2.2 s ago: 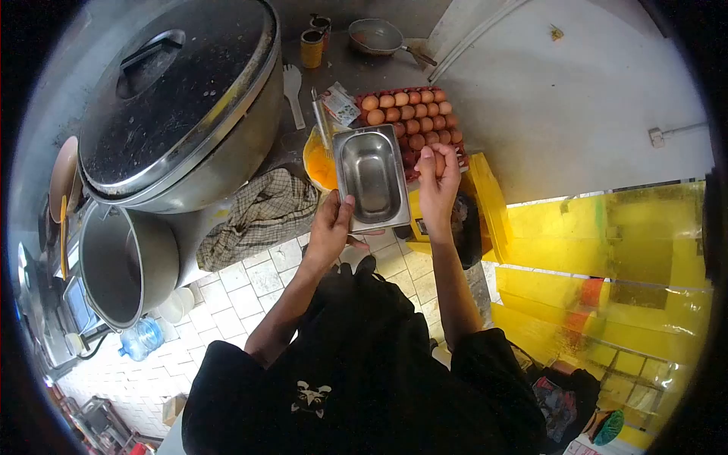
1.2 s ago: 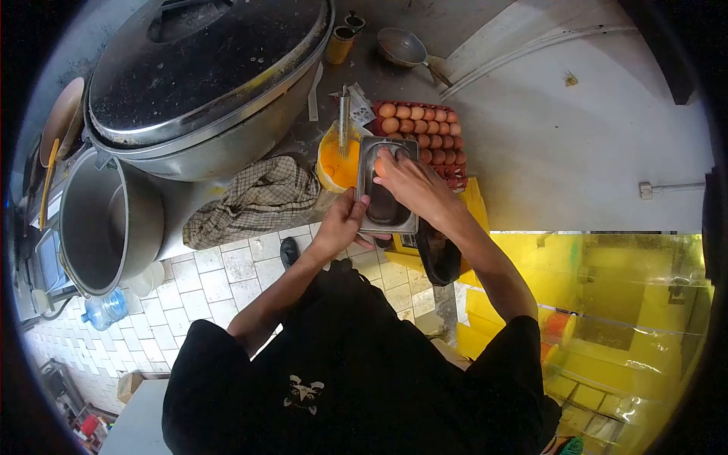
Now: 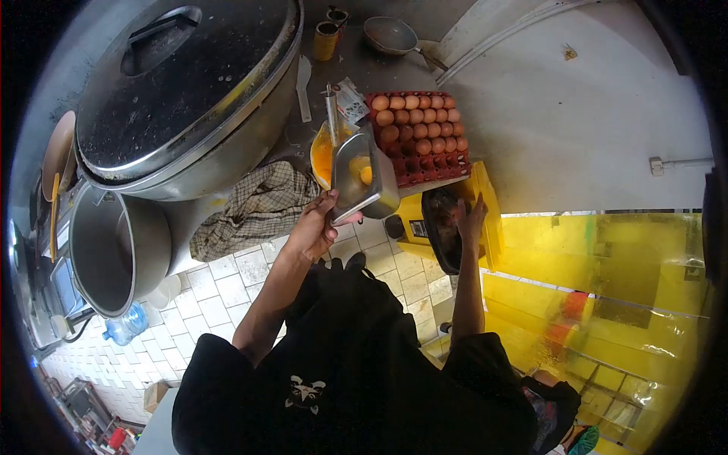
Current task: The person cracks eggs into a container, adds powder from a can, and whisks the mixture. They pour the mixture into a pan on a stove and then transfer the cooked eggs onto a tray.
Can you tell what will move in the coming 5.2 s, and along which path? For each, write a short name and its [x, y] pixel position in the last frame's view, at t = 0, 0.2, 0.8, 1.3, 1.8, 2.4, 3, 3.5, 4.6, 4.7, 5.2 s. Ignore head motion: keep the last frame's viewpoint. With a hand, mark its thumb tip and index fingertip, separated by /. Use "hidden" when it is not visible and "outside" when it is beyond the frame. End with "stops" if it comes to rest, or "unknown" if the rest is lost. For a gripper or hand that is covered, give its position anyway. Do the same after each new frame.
small rectangular steel container: [364, 176] [365, 180] [376, 185] [385, 186] [388, 190] [384, 190] [381, 183] [370, 180] [378, 190] [385, 189] [391, 188]
brown egg: [423, 147] [423, 147] [443, 170] [455, 188] [390, 173] [381, 161] [428, 156] hidden hidden hidden hidden
brown egg: [438, 146] [438, 146] [438, 146] [438, 146] [438, 146] [438, 146] [438, 146] [438, 146] [445, 168] [433, 191] [457, 182]
left hand: [327, 192]/[341, 192] [321, 202]/[334, 196] [353, 201]/[362, 198] [361, 203]/[368, 200] [367, 205]/[372, 200] [363, 204]/[368, 201] [357, 195]/[363, 196] [325, 197]/[339, 194] [358, 205]/[364, 203] [364, 205]/[370, 204] [369, 204]/[373, 206]
right hand: [460, 199]/[476, 190] [432, 155]/[445, 142] [461, 160]/[443, 156] [448, 175]/[444, 176] [387, 185]/[395, 162] [380, 170]/[387, 145] [419, 168]/[428, 141] [445, 162]/[458, 152] [463, 160]/[445, 158] [443, 175]/[432, 176] [442, 172]/[447, 168]

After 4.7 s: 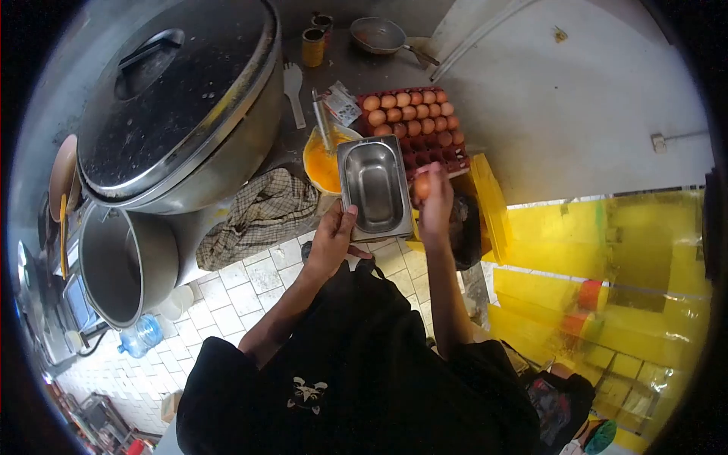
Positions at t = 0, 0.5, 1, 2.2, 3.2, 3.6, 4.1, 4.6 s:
small rectangular steel container: [374, 188] [381, 186] [379, 189] [356, 178] [365, 178] stops
brown egg: [423, 185] [445, 174] [369, 168] hidden hidden hidden hidden hidden
brown egg: [445, 139] [445, 139] [445, 139] [445, 139] [410, 172] [436, 166] [437, 164] [364, 160]
left hand: [354, 205]/[362, 204] [359, 204]/[365, 206] [358, 205]/[363, 208] [327, 193]/[338, 191] [343, 195]/[348, 188] [346, 198]/[354, 194] stops
right hand: [434, 169]/[424, 171] [431, 166]/[436, 161] [364, 183]/[373, 156] [465, 187]/[483, 187] [406, 157]/[406, 159] [426, 152]/[428, 155] [413, 153]/[422, 151] [361, 174]/[369, 149]

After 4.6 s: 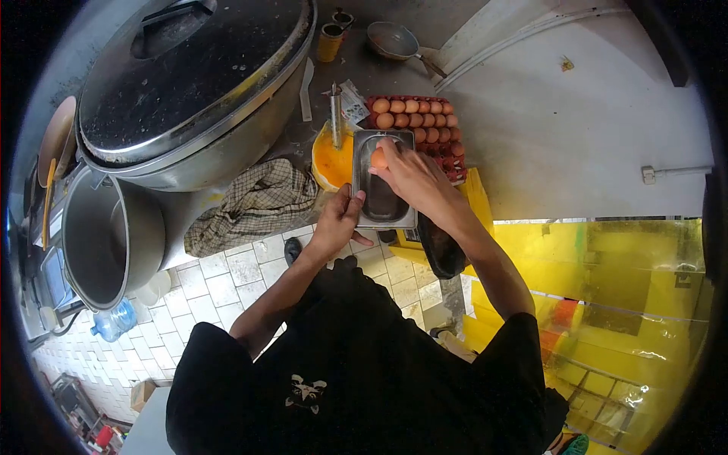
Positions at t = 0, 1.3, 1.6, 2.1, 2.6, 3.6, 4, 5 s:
small rectangular steel container: [383, 179] [362, 177] [366, 177] [383, 183] [389, 183] [375, 179] [376, 176] [379, 184]
brown egg: [457, 149] [457, 145] [469, 146] [438, 178] [440, 167] [435, 143] [443, 164] [380, 155]
left hand: [364, 190]/[369, 191] [324, 199]/[342, 192] [322, 203]/[338, 200] [360, 197]/[366, 194] [366, 197]/[372, 196] [351, 194]/[361, 193] [352, 191]/[360, 191] [357, 197]/[361, 201]
right hand: [378, 172]/[388, 149] [449, 146]/[462, 139] [460, 141]/[467, 140] [453, 165]/[443, 163] [425, 169]/[444, 151] [419, 144]/[426, 130] [428, 157]/[434, 150] [374, 174]/[383, 140]

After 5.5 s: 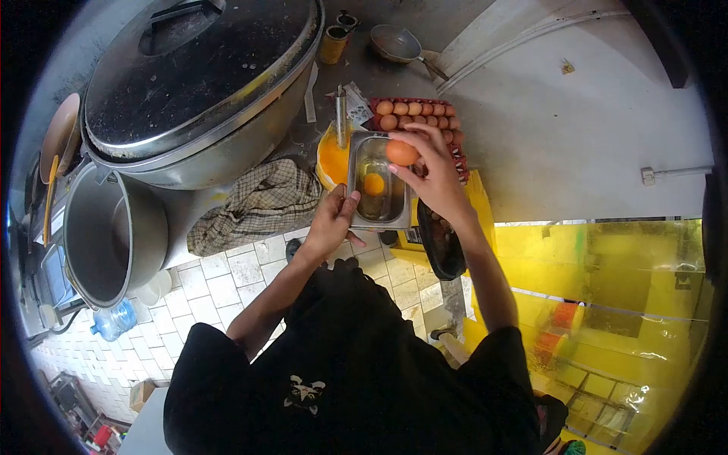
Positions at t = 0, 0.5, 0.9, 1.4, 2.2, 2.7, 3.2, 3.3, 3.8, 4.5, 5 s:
small rectangular steel container: [380, 182] [367, 175] [363, 168] [371, 173] [392, 177] [387, 175] [387, 182] [386, 183] [385, 182] [369, 177] [365, 177]
brown egg: [395, 135] [395, 135] [395, 135] [393, 134] [442, 175] [453, 167] [392, 159] [387, 159] [397, 156] hidden hidden
brown egg: [430, 130] [430, 130] [430, 130] [430, 130] [430, 130] [430, 130] hidden hidden hidden [415, 136] [428, 140]
left hand: [357, 193]/[361, 192] [336, 186]/[347, 191] [327, 194]/[346, 188] [338, 187]/[349, 190] [365, 190]/[371, 194] [364, 191]/[370, 191] [367, 194]/[372, 198] [365, 196]/[370, 199] [363, 193]/[369, 199] [332, 202]/[347, 196] [340, 193]/[351, 195]
right hand: [394, 165]/[400, 133] [462, 204]/[476, 202] [390, 136]/[397, 119] [386, 140]/[390, 123] [439, 165]/[437, 164] [437, 161]/[443, 153] [387, 173]/[399, 146] [382, 173]/[395, 147] [395, 167]/[396, 136] [401, 136]/[413, 122] [443, 136]/[429, 132]

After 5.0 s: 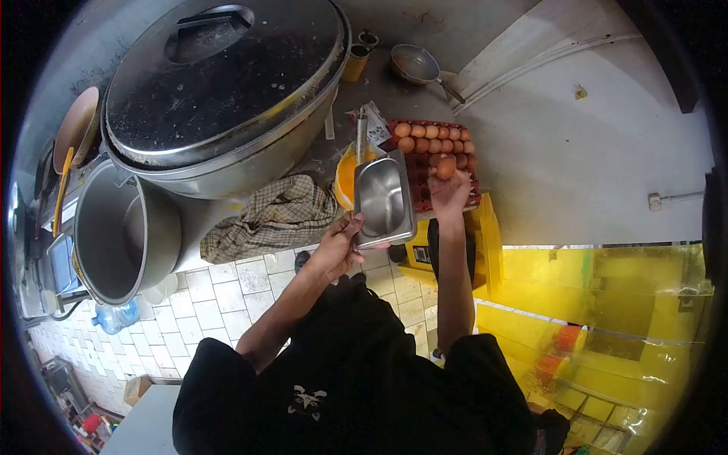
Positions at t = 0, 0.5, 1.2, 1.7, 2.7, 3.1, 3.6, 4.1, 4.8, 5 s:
small rectangular steel container: [383, 200] [401, 204] [407, 209] [403, 207] [393, 195] [389, 195] [405, 202] stops
brown egg: [445, 167] [444, 208] [409, 183] [404, 172] hidden hidden hidden hidden hidden hidden
brown egg: [453, 164] [453, 164] [453, 164] [446, 162] [438, 160] [445, 156] [458, 207] [468, 205] [444, 177] [416, 184]
left hand: [358, 215]/[369, 217] [378, 216]/[381, 210] [387, 220]/[391, 216] [383, 216]/[388, 218] [359, 221]/[372, 214] [356, 215]/[371, 215] [385, 220]/[389, 215] [385, 216]/[390, 215] stops
right hand: [459, 163]/[446, 158] [447, 199]/[444, 195] [406, 196]/[413, 172] [404, 188]/[410, 161] [431, 163]/[442, 147] [438, 153]/[449, 145] [465, 195]/[462, 193] [465, 192]/[463, 195] [431, 188]/[439, 164] [411, 194]/[419, 172]

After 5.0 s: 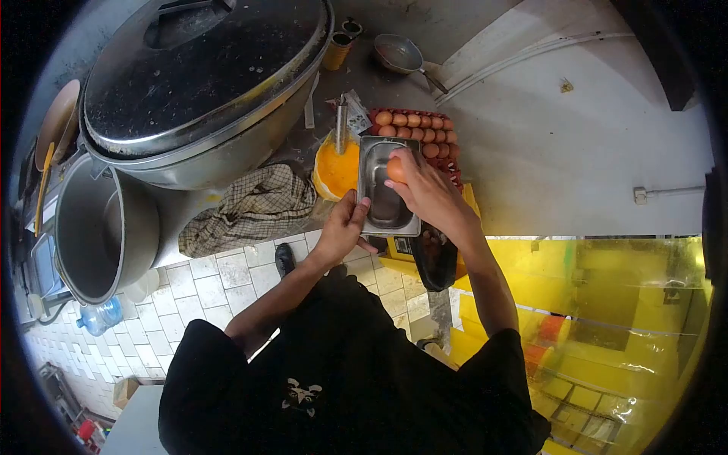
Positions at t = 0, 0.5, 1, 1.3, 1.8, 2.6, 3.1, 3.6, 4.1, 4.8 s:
small rectangular steel container: [388, 187] [386, 191] [374, 182] [373, 185] [372, 189] [391, 192] [392, 193] [388, 193] [379, 186] [363, 179]
brown egg: [431, 150] [431, 150] [431, 150] [431, 150] [442, 154] [440, 192] [399, 170] [402, 159] hidden hidden
left hand: [367, 200]/[372, 199] [365, 200]/[370, 203] [349, 193]/[355, 197] [331, 198]/[344, 198] [332, 207]/[345, 206] [367, 206]/[371, 206] [371, 204]/[374, 208] [369, 203]/[372, 207] [353, 197]/[362, 201] [333, 211]/[349, 203]
right hand: [392, 181]/[400, 158] [394, 166]/[403, 143] [448, 202]/[461, 193] [436, 169]/[448, 159] [447, 144]/[447, 141] [434, 179]/[433, 180] [390, 184]/[403, 156] [395, 175]/[406, 144] [450, 219]/[466, 213] [443, 143]/[454, 139]

